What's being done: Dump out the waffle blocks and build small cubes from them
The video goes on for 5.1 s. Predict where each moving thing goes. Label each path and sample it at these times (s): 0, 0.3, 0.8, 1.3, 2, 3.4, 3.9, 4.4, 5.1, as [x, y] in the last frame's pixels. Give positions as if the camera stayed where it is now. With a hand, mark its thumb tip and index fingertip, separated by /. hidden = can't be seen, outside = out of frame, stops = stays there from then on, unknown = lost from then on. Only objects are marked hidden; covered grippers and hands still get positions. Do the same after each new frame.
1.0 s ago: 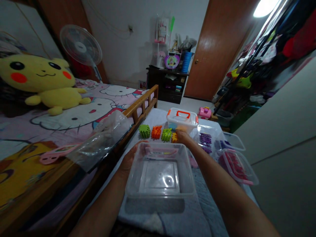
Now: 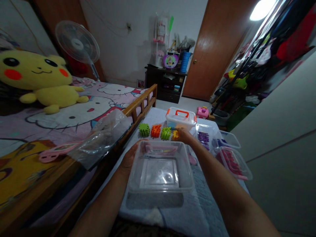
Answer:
clear open plastic bin: [161, 168] [162, 167] [171, 171] stops
yellow waffle block stack: [176, 135] [180, 128] [156, 167] [153, 169] [155, 167] [155, 163] stops
green waffle block stack: [166, 132] [166, 132] [166, 132] [166, 132] [166, 132] [165, 131] [164, 132] [164, 145] [164, 178]
left hand: [138, 143]/[146, 141] [139, 143]/[147, 141] [147, 146]/[155, 146] stops
right hand: [175, 139]/[174, 132] [178, 137]/[177, 128] [158, 178]/[157, 166] [156, 178]/[154, 163] [161, 186]/[157, 193] [168, 138]/[163, 125] [167, 138]/[162, 125] unknown

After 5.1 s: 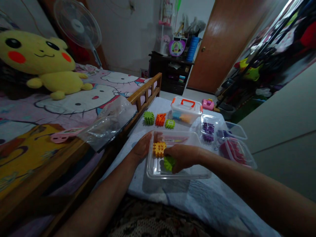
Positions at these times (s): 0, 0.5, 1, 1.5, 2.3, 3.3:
green waffle block stack: [169, 163] [165, 168] [169, 166] [166, 167] [160, 165] [160, 165]
left hand: [153, 133]/[161, 134] [153, 134]/[161, 133] [153, 133]/[161, 134] [153, 133]/[162, 135] [156, 132]/[158, 128] [166, 140]/[173, 131]
right hand: [175, 172]/[166, 160] [170, 170]/[162, 162] [177, 163]/[168, 159] [178, 167]/[172, 168] [192, 137]/[187, 134] [170, 129]/[169, 122]

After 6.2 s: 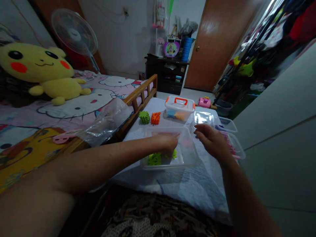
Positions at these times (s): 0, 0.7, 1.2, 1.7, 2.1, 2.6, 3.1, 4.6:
short green waffle block stack: [174, 153] hidden hidden [170, 151] [171, 143] stops
orange waffle block stack: [156, 117] [156, 117] [156, 117] [156, 117] [156, 117] [156, 117] [158, 116] [175, 139]
left hand: [169, 159]/[176, 148] [172, 150]/[174, 154] unknown
right hand: [196, 132]/[193, 129] [188, 142]/[184, 142] [192, 142]/[188, 137] [196, 145]/[195, 139] stops

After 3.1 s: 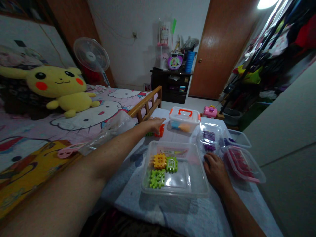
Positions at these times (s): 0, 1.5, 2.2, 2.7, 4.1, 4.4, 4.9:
orange waffle block stack: [161, 128] [179, 157] [185, 180] [181, 184] [170, 181] stops
left hand: [159, 135]/[166, 120] [173, 158]/[182, 154] [181, 184]/[189, 177] [182, 185]/[186, 181] [161, 176]/[165, 177] [162, 173]/[164, 177] [172, 177]/[180, 174]

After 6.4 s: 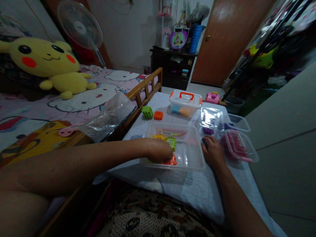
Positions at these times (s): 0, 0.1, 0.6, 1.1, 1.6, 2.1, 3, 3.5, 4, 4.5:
short orange waffle block stack: [159, 115] [159, 115] [159, 115] [159, 115] [161, 118] [160, 117] [162, 116] [175, 107] [183, 153] [184, 151]
left hand: [161, 161]/[162, 166] [161, 160]/[165, 165] [163, 152]/[166, 157] [152, 112]/[158, 105] [156, 121]/[163, 116] [154, 122]/[160, 120] [161, 121]/[162, 117] [167, 113]/[174, 108] [176, 161]/[183, 154] [180, 161]/[184, 150]

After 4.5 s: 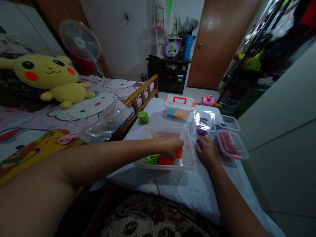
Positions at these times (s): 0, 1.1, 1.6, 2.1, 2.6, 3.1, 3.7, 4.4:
short orange waffle block stack: [178, 153] [174, 158] [168, 159] [168, 158] [165, 158] [166, 158] [166, 158] [164, 162]
left hand: [174, 162]/[178, 152] [171, 164]/[173, 155] [164, 168]/[167, 158] [165, 168]/[167, 159] [161, 163]/[167, 160] [163, 166]/[169, 159] [162, 164]/[169, 158] [142, 120]/[147, 111]

